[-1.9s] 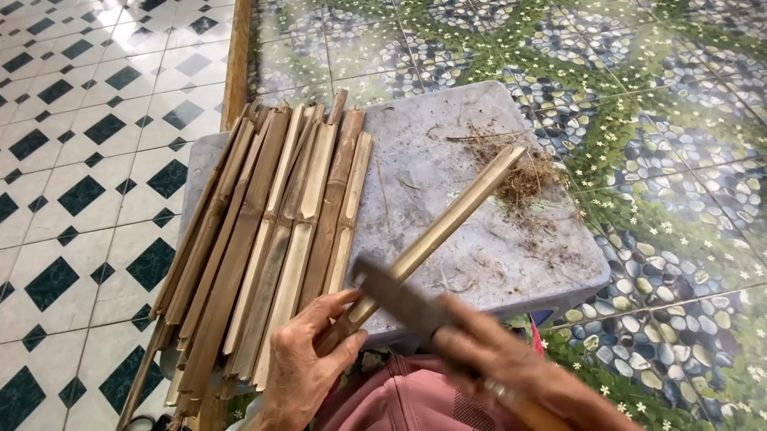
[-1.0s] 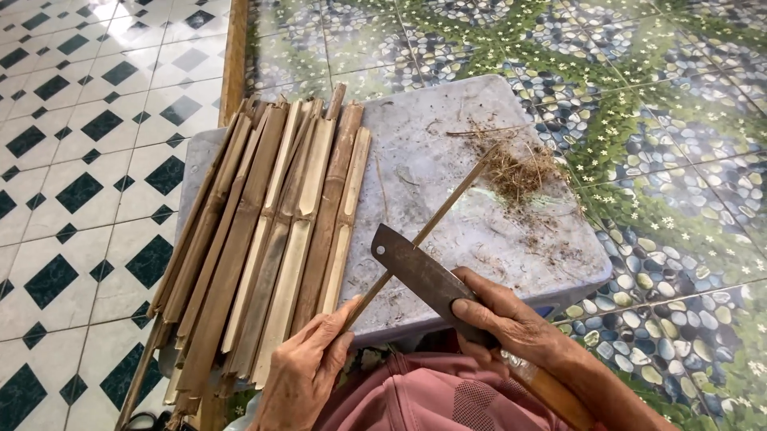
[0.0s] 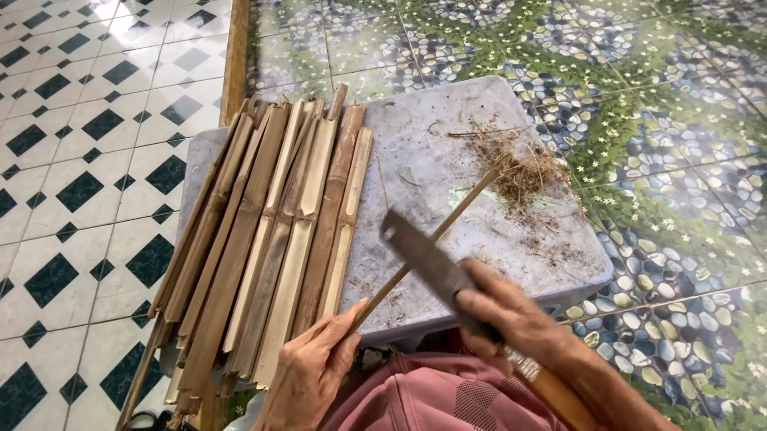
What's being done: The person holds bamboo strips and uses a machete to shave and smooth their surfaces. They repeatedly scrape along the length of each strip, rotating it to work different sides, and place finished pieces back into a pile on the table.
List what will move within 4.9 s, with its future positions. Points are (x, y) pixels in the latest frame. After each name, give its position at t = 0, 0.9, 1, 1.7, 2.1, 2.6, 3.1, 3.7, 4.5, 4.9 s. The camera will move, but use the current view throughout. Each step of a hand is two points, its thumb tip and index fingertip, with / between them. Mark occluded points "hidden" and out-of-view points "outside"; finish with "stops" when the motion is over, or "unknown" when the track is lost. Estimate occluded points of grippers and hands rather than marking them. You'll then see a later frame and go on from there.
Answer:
machete with wooden handle: (475, 312) (457, 322) (458, 321) (458, 325) (447, 333) (449, 336) (448, 331) (480, 288) (416, 363) (430, 352)
pointed bamboo strip: (410, 263) (406, 259) (409, 258) (399, 254) (407, 267) (406, 266) (406, 266) (428, 254) (433, 239) (455, 250)
left hand: (357, 336)/(362, 296) (362, 331)/(355, 290) (361, 332)/(356, 292) (347, 330)/(363, 308) (352, 330)/(367, 339) (358, 331)/(370, 292) (375, 350)/(373, 292) (339, 338)/(324, 341) (336, 349)/(337, 332) (342, 349)/(337, 332)
right hand: (462, 302)/(454, 299) (454, 319)/(446, 274) (455, 319)/(438, 286) (453, 319)/(448, 286) (437, 330)/(429, 331) (437, 334)/(416, 326) (438, 329)/(442, 326) (474, 281)/(470, 232) (401, 353)/(396, 365) (417, 350)/(421, 350)

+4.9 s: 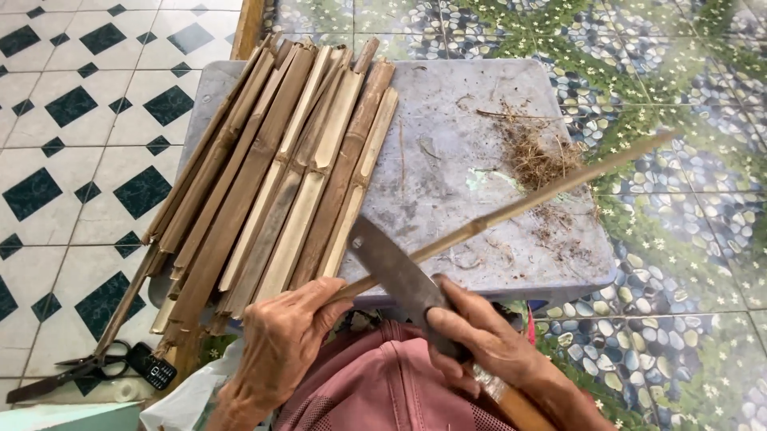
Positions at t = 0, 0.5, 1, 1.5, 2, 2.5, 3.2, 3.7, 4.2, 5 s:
machete with wooden handle: (439, 321) (478, 293) (553, 255) (497, 281) (637, 239) (429, 321) (442, 320) (444, 302) (462, 282) (508, 261)
pointed bamboo strip: (482, 224) (467, 213) (476, 224) (483, 220) (439, 238) (452, 232) (458, 220) (454, 220) (445, 219) (428, 233)
left hand: (349, 304)/(346, 287) (325, 301)/(323, 281) (329, 299)/(326, 276) (339, 301)/(333, 277) (305, 294)/(302, 270) (353, 311)/(349, 292) (351, 307)/(350, 290) (357, 317)/(351, 278) (349, 314)/(341, 275) (329, 322)/(328, 286)
right hand: (427, 317)/(429, 317) (473, 282)/(466, 249) (550, 245)/(534, 197) (495, 281)/(481, 228) (641, 224)/(629, 179) (417, 315)/(402, 314) (429, 310)/(410, 301) (431, 295)/(427, 300) (451, 275)/(448, 278) (505, 256)/(489, 242)

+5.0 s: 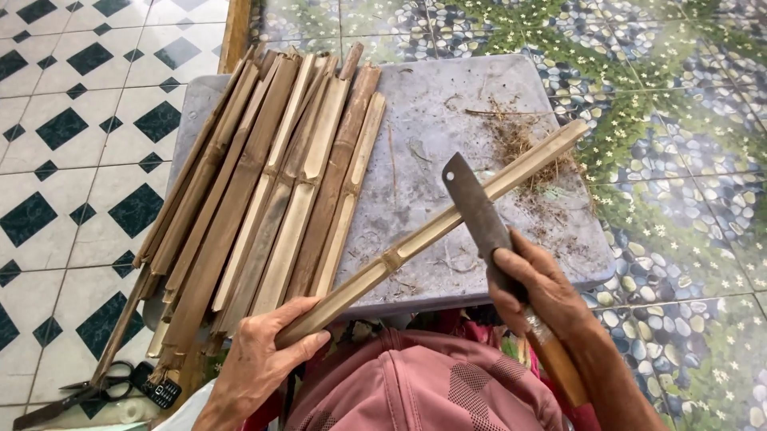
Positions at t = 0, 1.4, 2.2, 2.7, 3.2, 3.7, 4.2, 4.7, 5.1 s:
machete with wooden handle: (503, 263) (461, 301) (536, 257) (462, 308) (430, 318) (444, 315) (541, 246) (513, 262) (515, 266)
pointed bamboo strip: (422, 239) (420, 212) (388, 254) (400, 216) (437, 218) (434, 222) (397, 269) (402, 203) (439, 217)
left hand: (326, 337)/(324, 299) (317, 331)/(311, 294) (280, 368)/(282, 337) (306, 341)/(304, 300) (336, 323)/(344, 280) (333, 323)/(341, 281) (294, 361)/(301, 326) (320, 336)/(343, 298) (359, 323)/(374, 283)
right hand: (499, 259)/(484, 245) (450, 300)/(449, 302) (534, 251)/(514, 243) (448, 298)/(436, 289) (420, 315)/(410, 319) (426, 308)/(420, 306) (530, 227)/(528, 235) (511, 249)/(483, 237) (512, 251)/(487, 208)

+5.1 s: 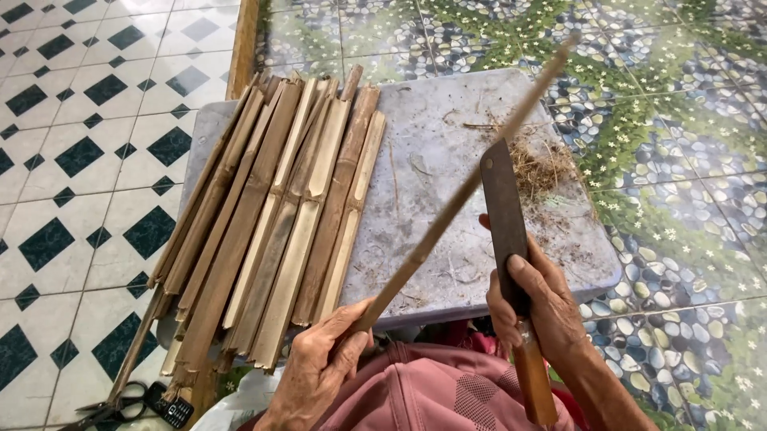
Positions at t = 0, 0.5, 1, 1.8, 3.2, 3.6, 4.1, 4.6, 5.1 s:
machete with wooden handle: (514, 273) (525, 270) (502, 274) (469, 276) (445, 304) (453, 303) (450, 307) (494, 268) (571, 241)
pointed bamboo strip: (439, 227) (437, 237) (407, 262) (398, 275) (439, 229) (449, 224) (445, 232) (423, 248) (398, 274)
left hand: (363, 333)/(378, 294) (323, 307)/(355, 271) (378, 304)/(372, 264) (380, 300)/(357, 278) (363, 299)/(371, 273) (366, 301)/(365, 278) (360, 306)/(365, 280) (358, 312)/(362, 288) (310, 345)/(319, 319)
right hand: (510, 259)/(484, 217) (519, 264)/(504, 210) (495, 264)/(485, 216) (473, 283)/(471, 245) (445, 301)/(443, 270) (443, 291)/(434, 291) (439, 300)/(431, 289) (490, 259)/(473, 231) (571, 211)/(551, 194)

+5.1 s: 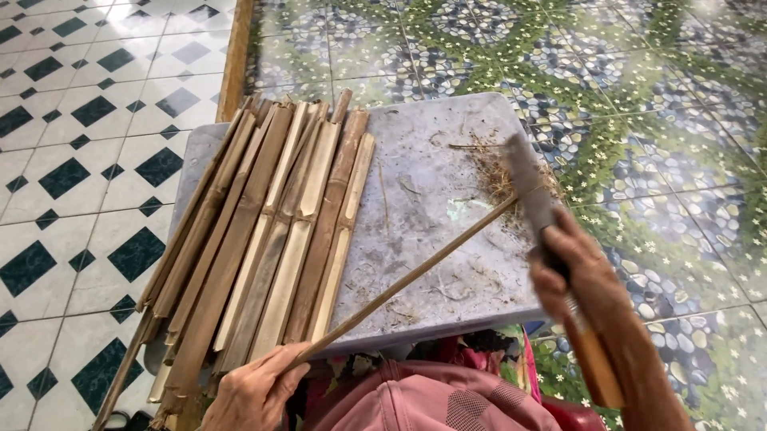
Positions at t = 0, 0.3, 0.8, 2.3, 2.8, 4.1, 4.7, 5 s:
machete with wooden handle: (554, 257) (460, 327) (444, 328) (433, 348) (441, 338) (457, 281) (451, 287) (444, 299)
pointed bamboo strip: (389, 293) (390, 277) (405, 261) (421, 249) (424, 247) (393, 312) (400, 314) (402, 312)
left hand: (303, 368)/(313, 340) (338, 335)/(336, 303) (340, 324)/(338, 286) (357, 329)/(356, 341) (359, 329)/(364, 298) (371, 357)/(391, 322) (378, 354)/(402, 330) (380, 357)/(403, 333)
right hand: (552, 229)/(533, 213) (445, 309)/(433, 302) (436, 320)/(420, 310) (423, 343)/(406, 315) (434, 327)/(420, 320) (449, 276)/(451, 275) (441, 285)/(442, 293) (436, 301)/(438, 315)

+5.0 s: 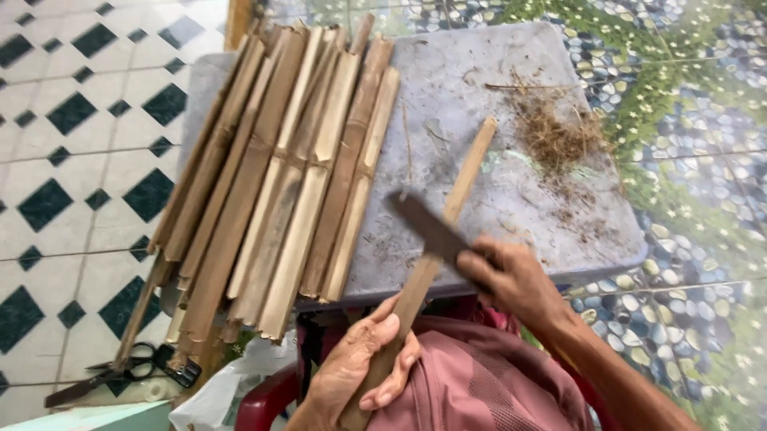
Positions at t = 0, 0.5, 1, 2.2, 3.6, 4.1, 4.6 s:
machete with wooden handle: (470, 261) (470, 264) (472, 247) (478, 235) (466, 296) (470, 292) (464, 287)
left hand: (398, 319)/(423, 294) (405, 324)/(421, 291) (401, 322)/(408, 283) (398, 315)/(416, 285) (425, 330)/(423, 341) (429, 334)/(444, 309) (424, 330)/(439, 301)
right hand: (460, 262)/(461, 277) (461, 265)/(474, 282) (459, 246)/(458, 253) (474, 240)/(475, 230) (472, 308)/(469, 290) (454, 323)/(474, 291) (461, 321)/(468, 279)

